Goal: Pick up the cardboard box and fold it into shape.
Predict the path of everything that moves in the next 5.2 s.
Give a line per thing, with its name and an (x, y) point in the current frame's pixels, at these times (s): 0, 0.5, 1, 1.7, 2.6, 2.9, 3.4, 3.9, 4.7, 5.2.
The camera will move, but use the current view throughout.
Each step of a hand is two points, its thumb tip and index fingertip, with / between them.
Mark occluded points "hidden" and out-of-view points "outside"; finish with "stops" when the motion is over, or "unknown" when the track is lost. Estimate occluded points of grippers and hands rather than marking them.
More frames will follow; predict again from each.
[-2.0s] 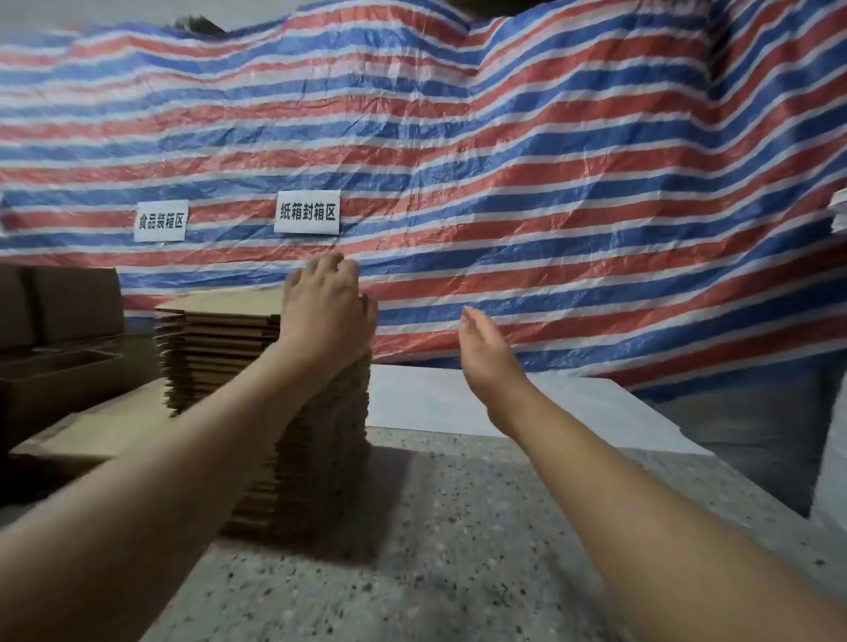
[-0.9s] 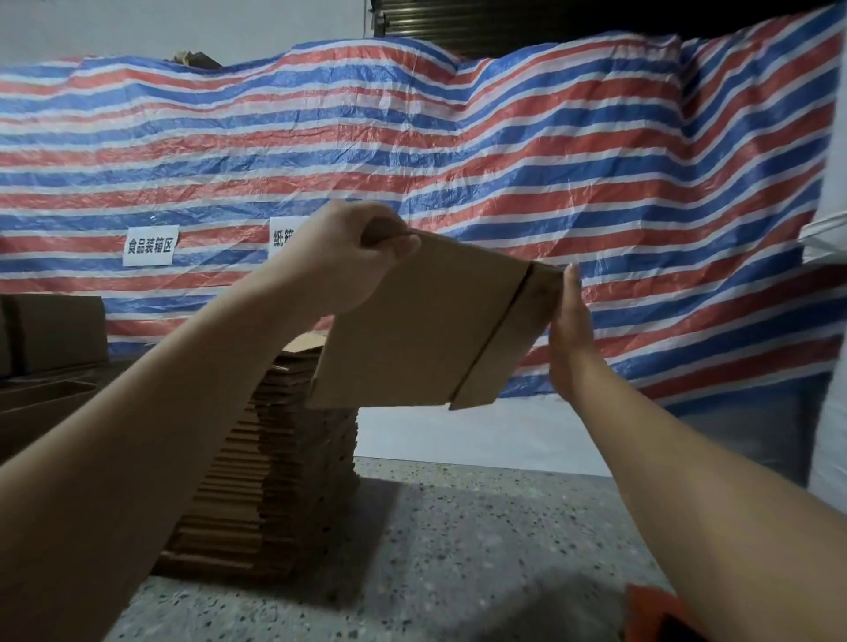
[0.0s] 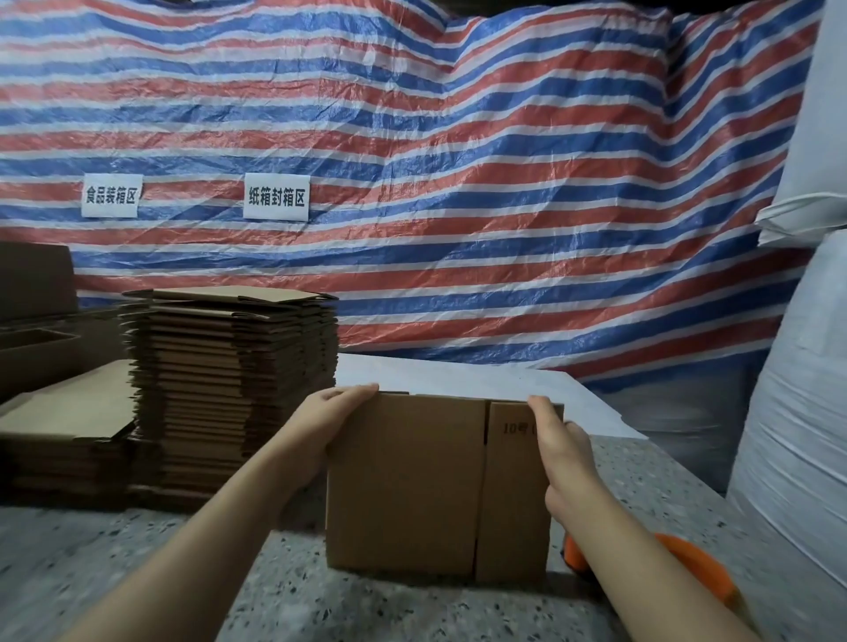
small brown cardboard box: (441, 487) (466, 484) (470, 502) (471, 504) (471, 501) (471, 504) (469, 505) (471, 507) (473, 515) (474, 520)
left hand: (381, 385)/(384, 399) (400, 368)/(431, 387) (373, 395)/(424, 411) (420, 430)/(435, 448) (417, 415)/(430, 398) (418, 422)/(434, 432) (408, 410)/(433, 424) (414, 421)/(397, 392) (416, 427)/(412, 433) (507, 443)/(502, 418)
right hand: (530, 395)/(528, 422) (544, 370)/(501, 404) (566, 392)/(502, 423) (559, 409)/(513, 417) (519, 428)/(502, 441) (517, 439)/(504, 452) (522, 430)/(507, 438) (522, 434)/(508, 425) (531, 431)/(518, 451) (529, 430)/(509, 444)

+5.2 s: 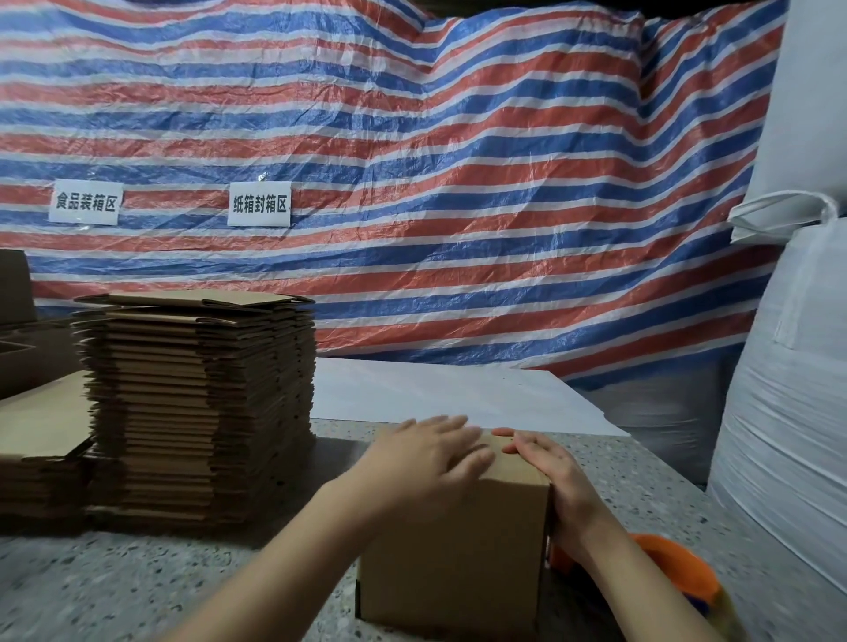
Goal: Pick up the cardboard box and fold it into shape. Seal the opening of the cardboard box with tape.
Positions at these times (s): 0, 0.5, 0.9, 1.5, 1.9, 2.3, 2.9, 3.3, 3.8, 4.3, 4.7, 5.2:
orange and blue tape dispenser: (659, 576) (659, 576) (639, 594) (620, 519) (549, 358) (481, 373) (467, 377) (472, 383) (491, 396) (475, 404) (463, 407) (466, 412)
left hand: (488, 451)/(483, 424) (501, 471)/(490, 434) (500, 466)/(490, 435) (472, 447)/(476, 437) (468, 405)/(470, 417) (511, 453)/(467, 372) (386, 347)/(435, 395) (420, 379)/(433, 382) (364, 400)/(379, 395) (360, 404)/(361, 431) (354, 426)/(359, 442) (355, 438)/(341, 457)
right hand: (512, 435)/(491, 451) (557, 466)/(580, 479) (573, 545)/(630, 522) (589, 481)/(621, 478) (551, 303)/(539, 342) (507, 319)/(491, 372) (470, 326)/(483, 369) (461, 337)/(477, 374) (479, 351)/(502, 381) (453, 373)/(487, 389) (441, 382)/(478, 391) (436, 383)/(474, 395)

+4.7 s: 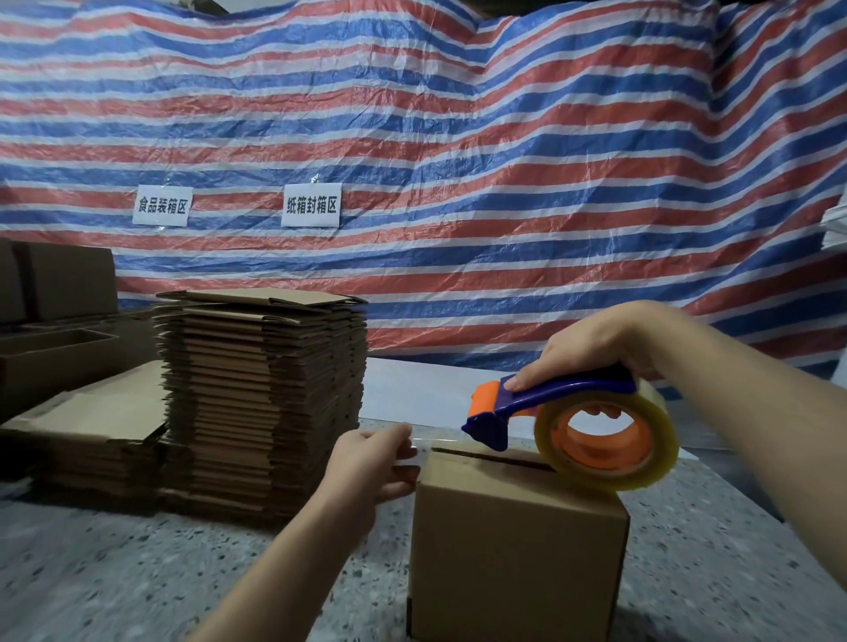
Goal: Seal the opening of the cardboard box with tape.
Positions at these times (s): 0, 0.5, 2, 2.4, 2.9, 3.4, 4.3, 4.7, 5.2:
orange and blue tape dispenser: (582, 424) (578, 427) (590, 425) (723, 462) (733, 463) (817, 476) (732, 549) (712, 588) (764, 616)
left hand: (408, 429)/(414, 445) (410, 442)/(397, 461) (466, 459)/(463, 423) (472, 459)/(468, 441) (592, 522)/(540, 468) (589, 518)/(568, 454) (636, 529)/(612, 457) stops
right hand: (504, 388)/(542, 401) (498, 390)/(537, 404) (502, 394)/(542, 406) (619, 426)/(660, 444) (617, 421)/(655, 439) (704, 429)/(731, 454) (659, 536)/(685, 518) (641, 554)/(676, 540) (611, 481)/(603, 499)

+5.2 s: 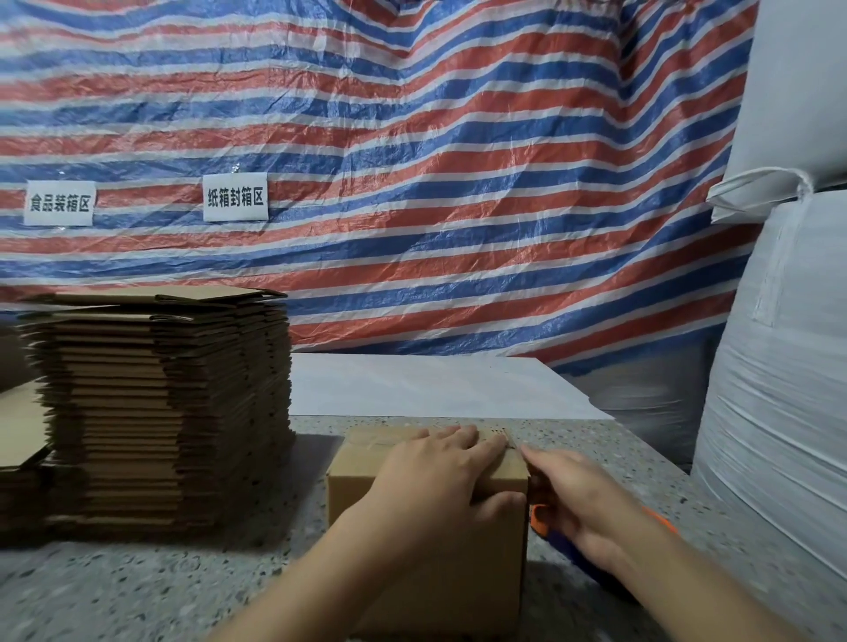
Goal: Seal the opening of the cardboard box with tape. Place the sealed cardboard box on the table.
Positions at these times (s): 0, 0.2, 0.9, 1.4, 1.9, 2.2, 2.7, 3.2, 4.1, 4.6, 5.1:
small brown cardboard box: (429, 532) (427, 532) (422, 536) (420, 534) (424, 534) (421, 533) (405, 490) (402, 521) (369, 389) (375, 376) (350, 374)
left hand: (521, 488)/(508, 423) (521, 487)/(507, 420) (507, 467)/(489, 395) (370, 464)/(376, 430) (362, 473)/(344, 434) (347, 466)/(360, 445) (354, 423)/(347, 454) (314, 470)/(323, 496) (335, 378)/(336, 382) (362, 347)/(352, 343) (322, 268)/(315, 255)
right hand: (514, 449)/(508, 466) (511, 448)/(497, 474) (518, 451)/(502, 441) (491, 463)/(503, 419) (496, 484)/(504, 436) (483, 475)/(476, 455) (452, 414)/(475, 435) (476, 485)/(468, 509) (399, 379)/(400, 389) (403, 348)/(403, 367) (389, 332)/(379, 350)

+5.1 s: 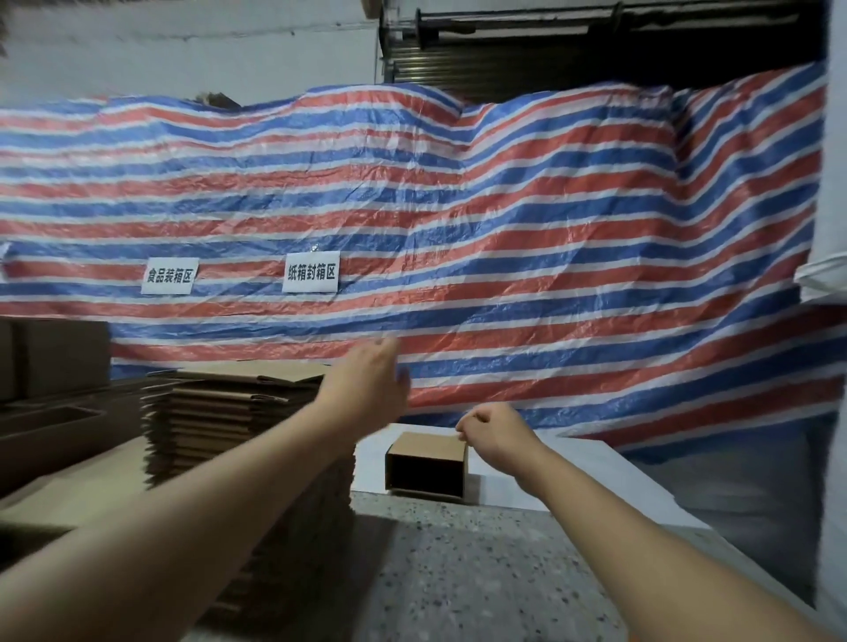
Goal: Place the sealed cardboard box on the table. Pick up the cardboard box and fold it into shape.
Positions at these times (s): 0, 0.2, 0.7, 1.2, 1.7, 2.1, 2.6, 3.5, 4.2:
small brown cardboard box: (251, 371) (251, 371) (252, 380) (396, 321) (473, 441) (492, 588) (494, 602) (521, 620) (520, 630)
left hand: (409, 357)/(402, 343) (346, 347)/(319, 324) (309, 397)/(301, 393) (338, 218)/(339, 244) (411, 337)/(391, 338) (419, 491)/(405, 494) (407, 469)/(392, 487) (420, 485)/(463, 508) (448, 522)/(432, 491)
right hand: (468, 421)/(458, 439) (473, 404)/(460, 423) (463, 421)/(457, 442) (506, 297)/(522, 316) (579, 341)/(575, 361) (582, 495)/(578, 508) (599, 487)/(563, 506) (613, 506)/(568, 528) (634, 525)/(579, 536)

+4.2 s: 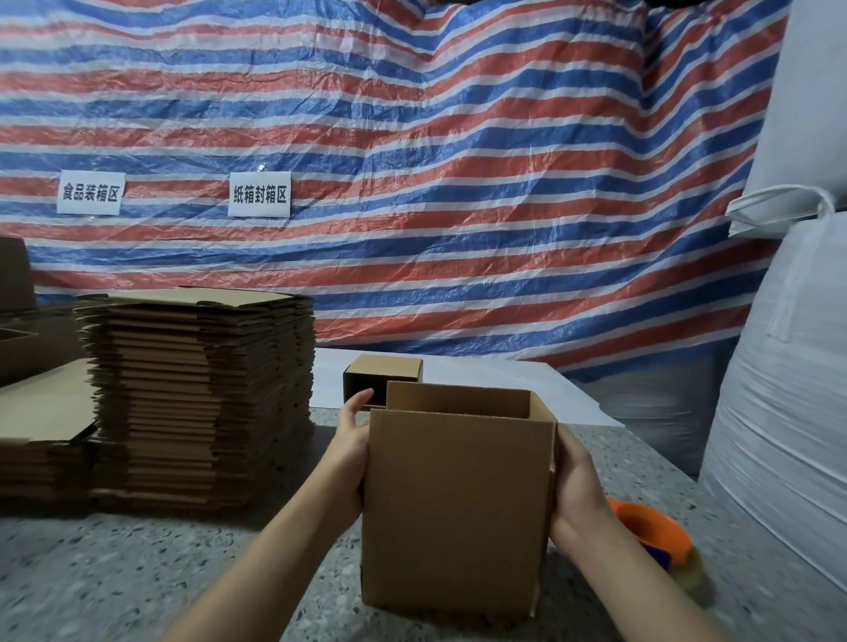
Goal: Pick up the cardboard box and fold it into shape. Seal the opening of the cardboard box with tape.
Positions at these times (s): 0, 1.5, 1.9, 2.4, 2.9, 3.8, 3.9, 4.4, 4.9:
small brown cardboard box: (458, 503) (456, 505) (454, 509) (458, 513) stops
orange and blue tape dispenser: (646, 540) (646, 540) (646, 540) (646, 540) (646, 540) (617, 539) (611, 537) (589, 375) (498, 381)
left hand: (395, 415)/(382, 391) (362, 400)/(413, 417) (398, 423)/(389, 413) (399, 422)/(398, 392) (399, 421)/(403, 423) (489, 462)/(483, 425) (490, 464)/(483, 425) (488, 462)/(478, 424) (404, 366)/(433, 389)
right hand: (553, 411)/(507, 421) (514, 427)/(496, 436) (535, 409)/(497, 421) (519, 426)/(515, 394) (519, 430)/(503, 434) (575, 501)/(625, 521) (572, 524)/(619, 535) (575, 339)/(585, 380) (478, 332)/(485, 365)

